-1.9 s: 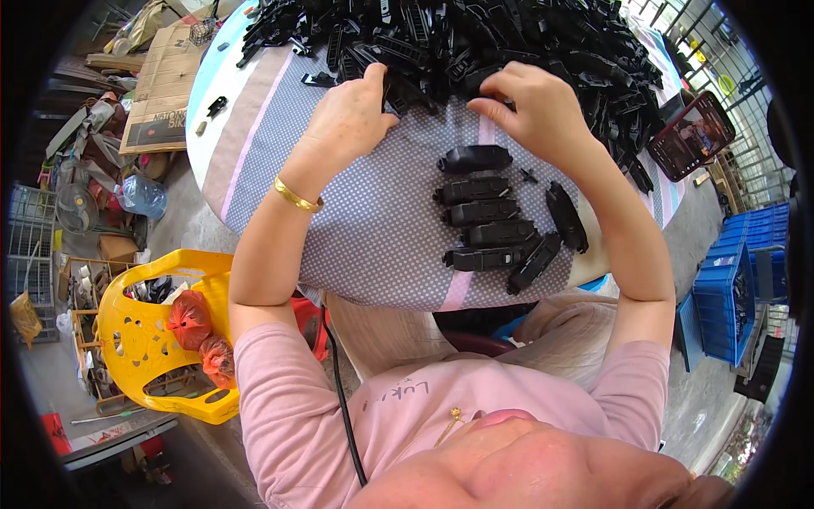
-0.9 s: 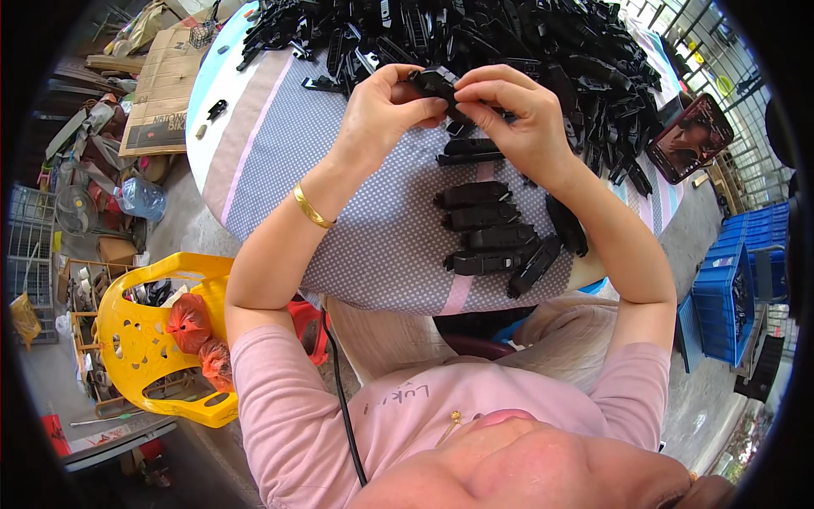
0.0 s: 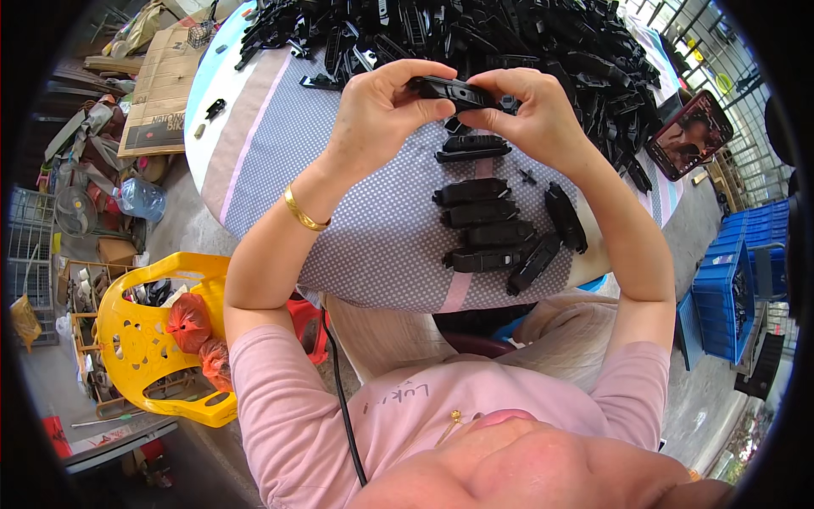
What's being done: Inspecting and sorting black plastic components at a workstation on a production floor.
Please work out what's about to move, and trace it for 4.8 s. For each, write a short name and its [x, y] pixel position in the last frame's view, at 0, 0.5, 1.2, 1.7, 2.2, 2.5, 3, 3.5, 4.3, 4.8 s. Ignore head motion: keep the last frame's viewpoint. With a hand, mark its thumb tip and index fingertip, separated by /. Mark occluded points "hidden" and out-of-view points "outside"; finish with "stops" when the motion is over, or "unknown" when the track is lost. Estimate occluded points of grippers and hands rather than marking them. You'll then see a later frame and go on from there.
black plastic component: [458, 93] [461, 158] [432, 218] stops
black plastic component: hidden hidden [454, 96] [451, 110] [462, 109] [453, 110] [483, 209] stops
black plastic component: hidden hidden hidden hidden hidden hidden hidden [489, 65] [455, 96] [458, 144]
left hand: [445, 108]/[452, 76] [414, 107]/[428, 87] [401, 113]/[407, 101] [429, 91]/[440, 100] [447, 124]/[447, 90] [429, 130]/[442, 93] [406, 107]/[410, 92] [433, 88]/[440, 69] [450, 106]/[447, 76] [415, 86]/[422, 67]
right hand: [464, 122]/[468, 86] [482, 164]/[475, 143] [472, 110]/[448, 82] [463, 120]/[452, 91] [468, 133]/[467, 86] [465, 133]/[469, 98] [476, 115]/[494, 108] [499, 81]/[496, 51] [463, 126]/[464, 86] [469, 151]/[460, 129]

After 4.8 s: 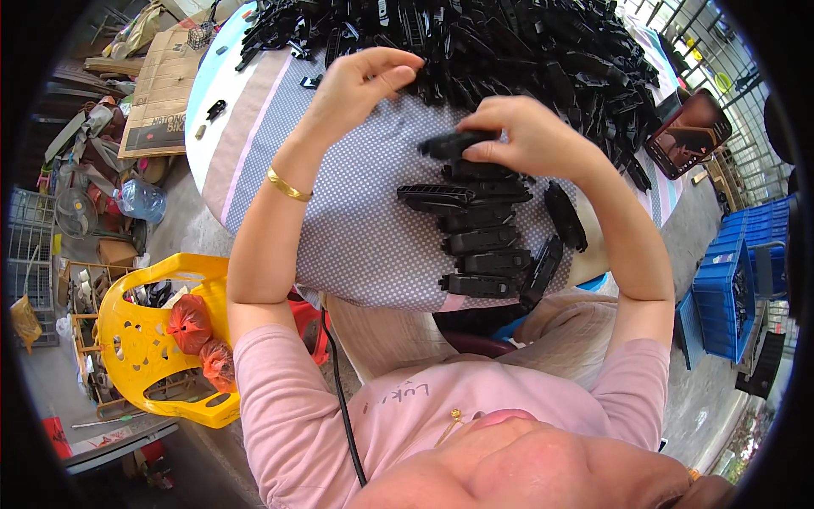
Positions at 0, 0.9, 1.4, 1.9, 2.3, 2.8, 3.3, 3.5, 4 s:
black plastic component: [458, 144] [468, 186] stops
black plastic component: hidden [482, 88] [464, 84] [455, 90] [462, 96] [458, 132] [436, 186] stops
black plastic component: hidden hidden hidden hidden hidden hidden [457, 104] [464, 96] [439, 86]
left hand: [415, 86]/[421, 67] [441, 103]/[417, 77] [405, 73]/[406, 72] [450, 100]/[443, 80] [451, 108]/[444, 82] [438, 102]/[437, 90] [398, 90]/[385, 68] [386, 98]/[384, 69] [430, 107]/[418, 63]
right hand: [468, 151]/[460, 129] [481, 101]/[486, 73] [468, 101]/[471, 66] [467, 112]/[463, 79] [466, 121]/[460, 69] [476, 152]/[470, 128] [452, 119]/[460, 93] [469, 104]/[467, 86] [468, 85]/[447, 78]

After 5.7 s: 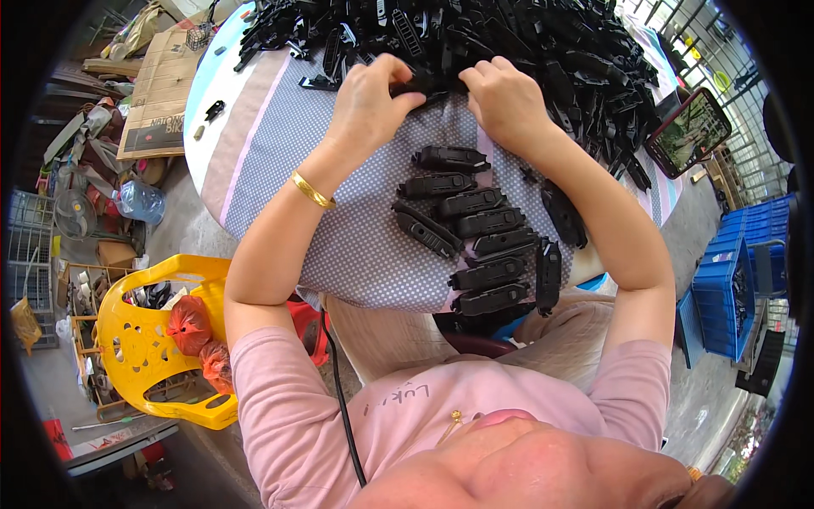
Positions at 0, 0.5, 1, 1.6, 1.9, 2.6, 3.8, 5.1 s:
black plastic component: hidden [431, 121] [468, 84] [452, 93] [456, 96] [477, 171] stops
left hand: [417, 98]/[401, 77] [413, 74]/[389, 47] [421, 67]/[443, 79] [446, 102]/[445, 77] [452, 109]/[450, 80] [459, 97]/[474, 75] [478, 101]/[480, 98] [477, 101]/[481, 68]
right hand: [472, 95]/[468, 80] [456, 126]/[439, 108] [461, 101]/[462, 57] [458, 123]/[460, 71] [460, 128]/[465, 87] [494, 91]/[491, 70] [480, 108]/[479, 82] [495, 103]/[494, 69]

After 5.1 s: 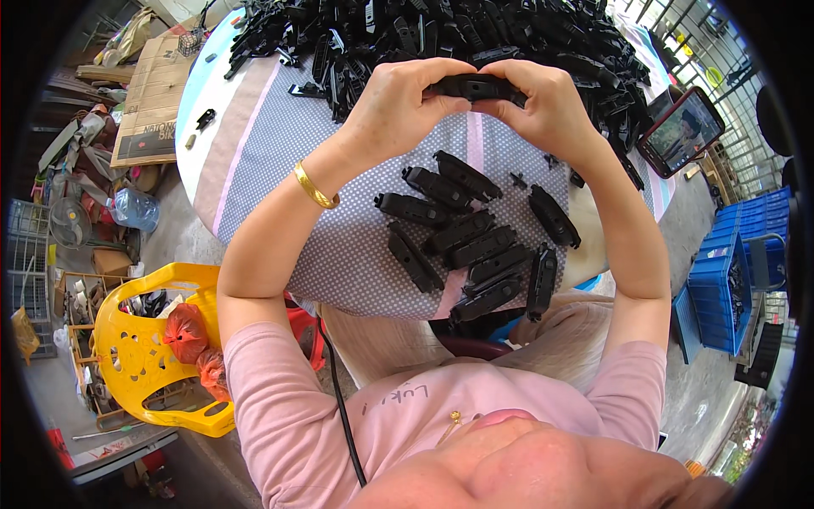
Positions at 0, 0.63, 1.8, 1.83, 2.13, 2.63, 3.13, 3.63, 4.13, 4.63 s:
black plastic component: [474, 88] [523, 213] stops
black plastic component: hidden [495, 115] [466, 85] [466, 81] [463, 83] [489, 121] [498, 167] stops
black plastic component: hidden hidden hidden hidden hidden hidden [465, 75] [467, 77] [449, 101] [464, 79]
left hand: [466, 106]/[471, 73] [450, 106]/[464, 84] [457, 82]/[457, 62] [456, 83]/[457, 61] [460, 94]/[460, 66] [478, 130]/[484, 113] [407, 78]/[380, 59] [407, 93]/[385, 52] [429, 77]/[432, 63] [434, 53]/[447, 70]
right hand: [485, 108]/[484, 73] [496, 125]/[495, 101] [477, 95]/[472, 56] [475, 94]/[473, 52] [474, 114]/[471, 80] [500, 70]/[491, 49] [480, 85]/[479, 61] [473, 93]/[484, 68] [460, 121]/[460, 86] [474, 97]/[479, 68]

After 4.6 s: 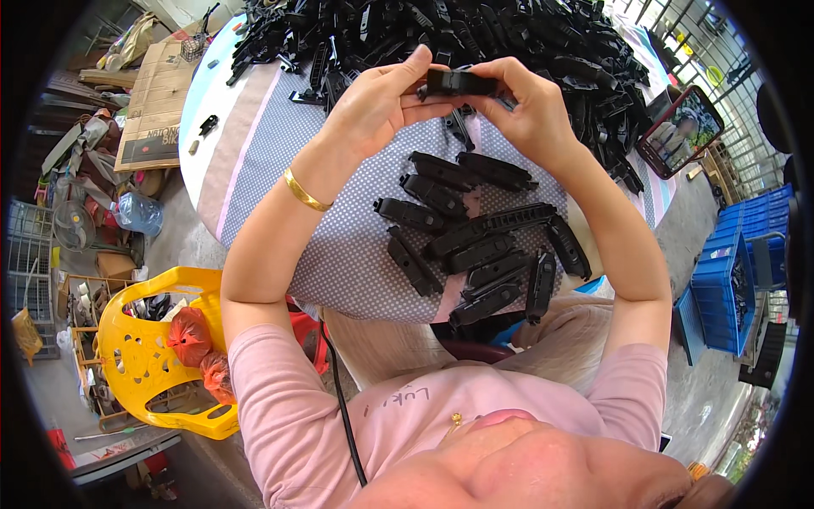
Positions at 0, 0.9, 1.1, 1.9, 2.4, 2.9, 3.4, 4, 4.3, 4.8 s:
black plastic component: [460, 84] [464, 94] [466, 97] [483, 208] stops
black plastic component: hidden hidden hidden [500, 97] [454, 85] [444, 85] [460, 98] [472, 128] [500, 171] [500, 171]
black plastic component: hidden hidden hidden hidden hidden hidden hidden hidden [473, 98] [453, 125]
left hand: [431, 59]/[445, 76] [449, 104]/[450, 78] [452, 109]/[456, 79] [449, 126]/[464, 108] [454, 100]/[446, 63] [454, 98]/[450, 62] [448, 112]/[452, 77] [464, 150]/[469, 122] [455, 133]/[466, 118] [392, 100]/[400, 79]
right hand: [472, 101]/[476, 72] [464, 115]/[461, 78] [472, 120]/[471, 83] [499, 102]/[503, 82] [468, 104]/[468, 73] [473, 106]/[460, 77] [469, 127]/[469, 83] [482, 94]/[472, 75] [471, 108]/[472, 86] [465, 115]/[459, 106]

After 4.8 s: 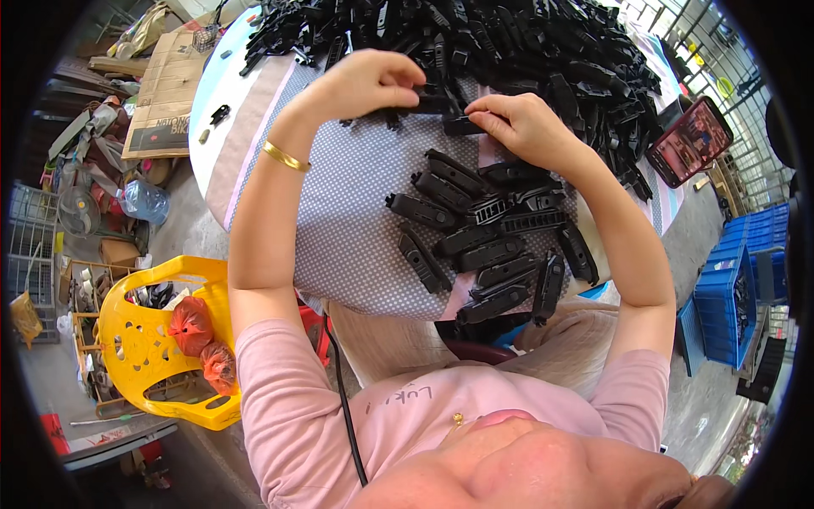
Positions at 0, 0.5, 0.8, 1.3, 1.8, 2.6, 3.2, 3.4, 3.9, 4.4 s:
black plastic component: [466, 125] [466, 134] [467, 117] [461, 91] [462, 83] [477, 96] [481, 96] [477, 94] [486, 185] [519, 248]
left hand: [405, 97]/[413, 77] [412, 84]/[428, 64] [415, 79]/[430, 65] [455, 99]/[460, 71] [463, 100]/[461, 64] [464, 113]/[472, 83] [467, 109]/[473, 80] [466, 111]/[471, 80] [460, 198]/[484, 166] [373, 119]/[391, 89]
right hand: [478, 115]/[471, 106] [474, 134]/[466, 123] [481, 119]/[467, 106] [484, 93]/[469, 74] [484, 95]/[481, 68] [482, 122]/[482, 86] [485, 113]/[486, 80] [482, 117]/[482, 88] [447, 113]/[429, 92] [486, 126]/[477, 105]

